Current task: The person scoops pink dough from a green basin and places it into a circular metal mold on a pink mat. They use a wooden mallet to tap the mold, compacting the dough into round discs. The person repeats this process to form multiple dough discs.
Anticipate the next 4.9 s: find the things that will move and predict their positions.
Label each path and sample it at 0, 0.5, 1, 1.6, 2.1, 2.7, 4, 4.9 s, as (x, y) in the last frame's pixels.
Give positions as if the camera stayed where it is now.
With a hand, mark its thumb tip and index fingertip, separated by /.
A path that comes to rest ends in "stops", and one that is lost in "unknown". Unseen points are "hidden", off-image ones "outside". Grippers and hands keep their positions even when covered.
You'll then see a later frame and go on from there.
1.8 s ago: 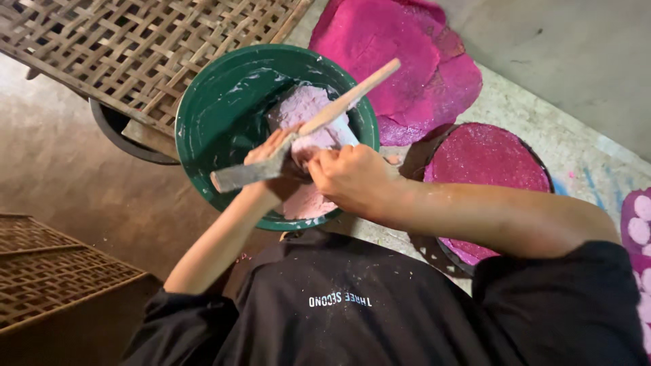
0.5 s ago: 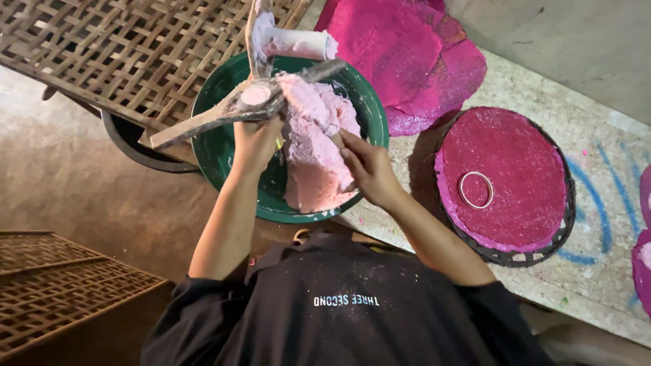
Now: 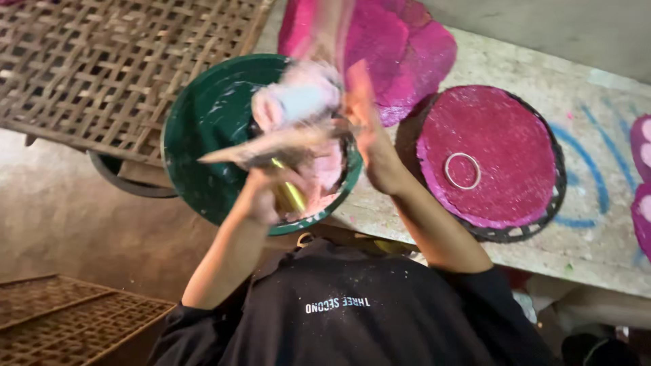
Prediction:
wooden dough press with brass nozzle: (285, 140) (467, 209) (558, 162) (523, 167) (508, 168) (495, 162) (601, 163) (509, 138)
wooden dough stick: (309, 156) (329, 186) stops
white ring mold: (463, 171) (463, 171) (463, 171) (463, 171) (463, 171) (463, 171) (482, 182) (492, 147)
left hand: (298, 185)/(312, 149) (425, 218)/(436, 193) (541, 196)/(552, 160) (459, 121)/(471, 117) (440, 126)/(450, 126) (437, 111)/(450, 113) (481, 204)/(483, 155) (449, 82)/(470, 93)
right hand: (361, 143)/(357, 73) (544, 253)/(571, 230) outside/(584, 168) (572, 170)/(541, 203) (550, 171)/(543, 208) (531, 171)/(527, 205) (649, 206)/(586, 190) (545, 142)/(535, 177)

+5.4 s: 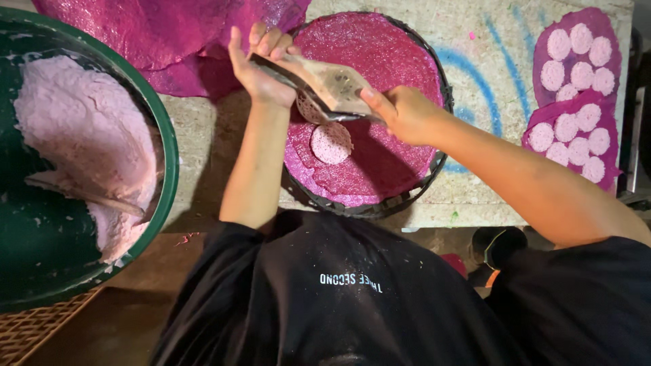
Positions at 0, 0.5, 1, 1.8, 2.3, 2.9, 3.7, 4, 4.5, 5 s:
wooden dough press with brass nozzle: (325, 86) (315, 74) (324, 71) (364, 40) (445, 93) (490, 139) (430, 325) (369, 350) (86, 271) outside
wooden dough stick: (94, 195) (94, 195) (94, 195) (94, 195) (94, 195) (94, 195) (94, 195) (94, 195) (54, 196) (11, 198)
white ring mold: (314, 106) (314, 106) (314, 106) (319, 97) (320, 97) (326, 81) (328, 42) stops
left hand: (231, 27)/(254, 43) (216, 0)/(240, 23) outside/(255, 15) (285, 80)/(275, 54) (293, 112)/(305, 82) (317, 110)/(320, 39) (397, 312)/(411, 291) (274, 293)/(283, 268) (93, 266)/(125, 245) outside
right hand: (364, 92)/(382, 123) (352, 84)/(362, 111) (364, 75)/(376, 102) (400, 76)/(383, 100) (457, 136)/(421, 141) (488, 179)/(447, 178) (487, 340)/(510, 282) outside/(450, 360) (278, 180)/(276, 184) (88, 196)/(83, 173)

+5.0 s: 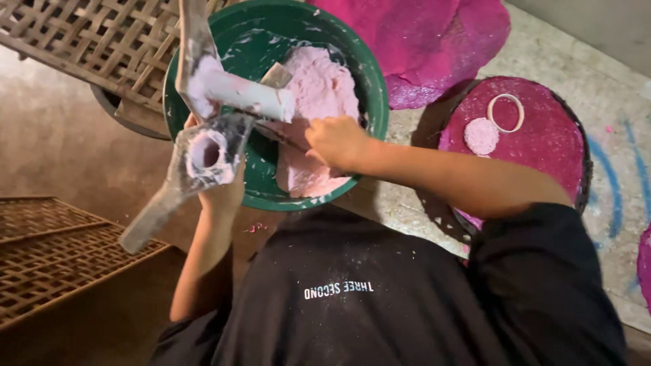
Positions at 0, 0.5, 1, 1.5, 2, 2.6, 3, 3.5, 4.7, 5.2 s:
wooden dough press with brass nozzle: (214, 137) (214, 158) (220, 154) (279, 144) (273, 124) (273, 117) (269, 121) (217, 94) (197, 49) (427, 184)
wooden dough stick: (285, 137) (295, 114) (326, 176) (343, 129) (322, 132) (330, 135) (319, 134) (305, 97) (343, 121) (336, 134)
left hand: (241, 140)/(227, 118) (249, 153)/(208, 128) (251, 151)/(214, 123) (294, 145)/(291, 116) (287, 126)/(288, 91) (301, 133)/(291, 78) (287, 147)/(269, 81) (248, 88)/(224, 49) (231, 73)/(219, 56) (389, 207)/(406, 173)
right hand: (310, 158)/(316, 141) (317, 115)/(322, 111) (357, 186)/(331, 178) (362, 140)/(356, 132) (358, 144)/(360, 140) (327, 148)/(331, 136) (371, 145)/(365, 129) (375, 134)/(370, 111) (350, 135)/(348, 137) (568, 165)/(573, 90)

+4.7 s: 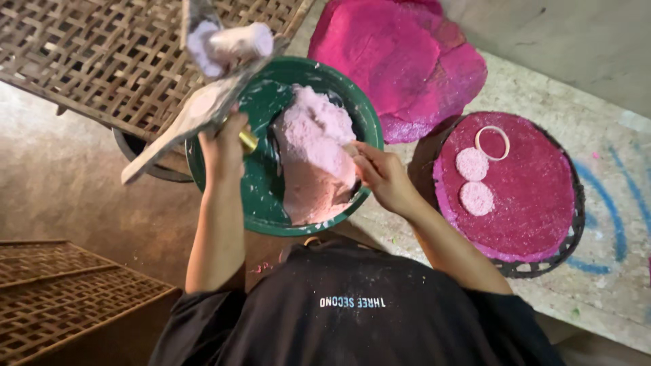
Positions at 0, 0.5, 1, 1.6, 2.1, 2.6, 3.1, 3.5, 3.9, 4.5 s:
wooden dough press with brass nozzle: (214, 97) (423, 194) (505, 236) (605, 229) (602, 231) (563, 209) (521, 169) (493, 150) stops
wooden dough stick: (344, 148) (337, 160) (330, 172) stops
white ring mold: (492, 143) (492, 143) (492, 143) (492, 143) (492, 143) (465, 171) (495, 155) stops
round black tray with pink mat: (509, 193) (509, 193) (509, 193) (493, 184) (499, 176) (519, 167) stops
left hand: (242, 115)/(232, 102) (392, 221)/(404, 188) (484, 272)/(498, 245) (460, 121)/(453, 115) (441, 212)/(425, 191) (451, 189)/(456, 178) (479, 106)/(511, 83) (432, 103)/(445, 103) (433, 112)/(443, 113) (442, 105)/(454, 107)
right hand: (351, 160)/(349, 162) (540, 163)/(533, 101) (548, 264)/(596, 230) (586, 287)/(561, 256) (582, 275)/(561, 247) (554, 256)/(526, 238) (573, 188)/(519, 223) (532, 164)/(512, 201) (530, 162)/(519, 197) (531, 165)/(521, 199)

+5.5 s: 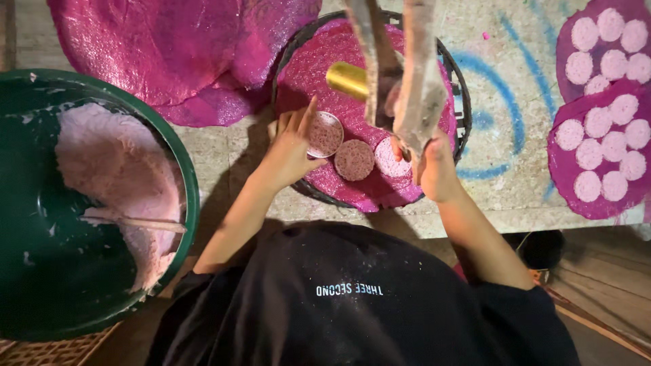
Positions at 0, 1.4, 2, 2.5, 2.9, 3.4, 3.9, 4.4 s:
wooden dough press with brass nozzle: (399, 91) (324, 82) (327, 73) (339, 58) (346, 59) (412, 61) (464, 105) (473, 118)
white ring mold: (322, 134) (328, 101) (328, 101) (328, 101) (328, 101) (326, 92) stops
left hand: (326, 163)/(311, 98) (227, 25)/(251, 39) (234, 10)/(257, 28) outside/(269, 11) (281, 30)/(322, 46) (305, 91)/(313, 58) (313, 108)/(325, 80) (329, 110)/(301, 45)
right hand: (441, 146)/(396, 132) (363, 85)/(378, 117) (366, 78)/(379, 109) (377, 66)/(393, 95) (392, 72)/(391, 91) (442, 101)/(411, 117) (475, 154)/(434, 157) (482, 168)/(439, 167)

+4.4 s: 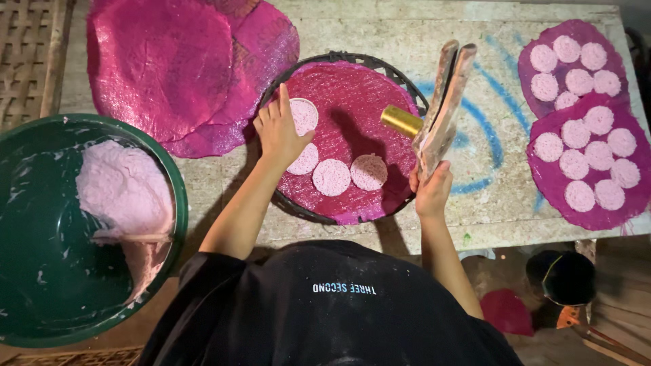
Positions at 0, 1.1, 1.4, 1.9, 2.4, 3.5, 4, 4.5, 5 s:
wooden dough press with brass nozzle: (435, 122) (356, 168) (222, 350) outside outside outside (10, 262) (16, 252) outside
wooden dough stick: (132, 238) (132, 238) (132, 238) (132, 238) (132, 238) (130, 217) (4, 267) outside outside
white ring mold: (299, 117) (328, 117) stops
left hand: (313, 134)/(280, 83) (328, 266)/(317, 202) (246, 339)/(263, 298) outside outside outside (59, 254)/(8, 236) (57, 248)/(12, 217) (25, 257)/outside
right hand: (451, 164)/(417, 172) (402, 217)/(372, 235) (302, 339)/(291, 285) outside outside (152, 210)/(135, 215) (33, 256)/(28, 242) (35, 269)/(25, 259) (16, 279)/(4, 266)

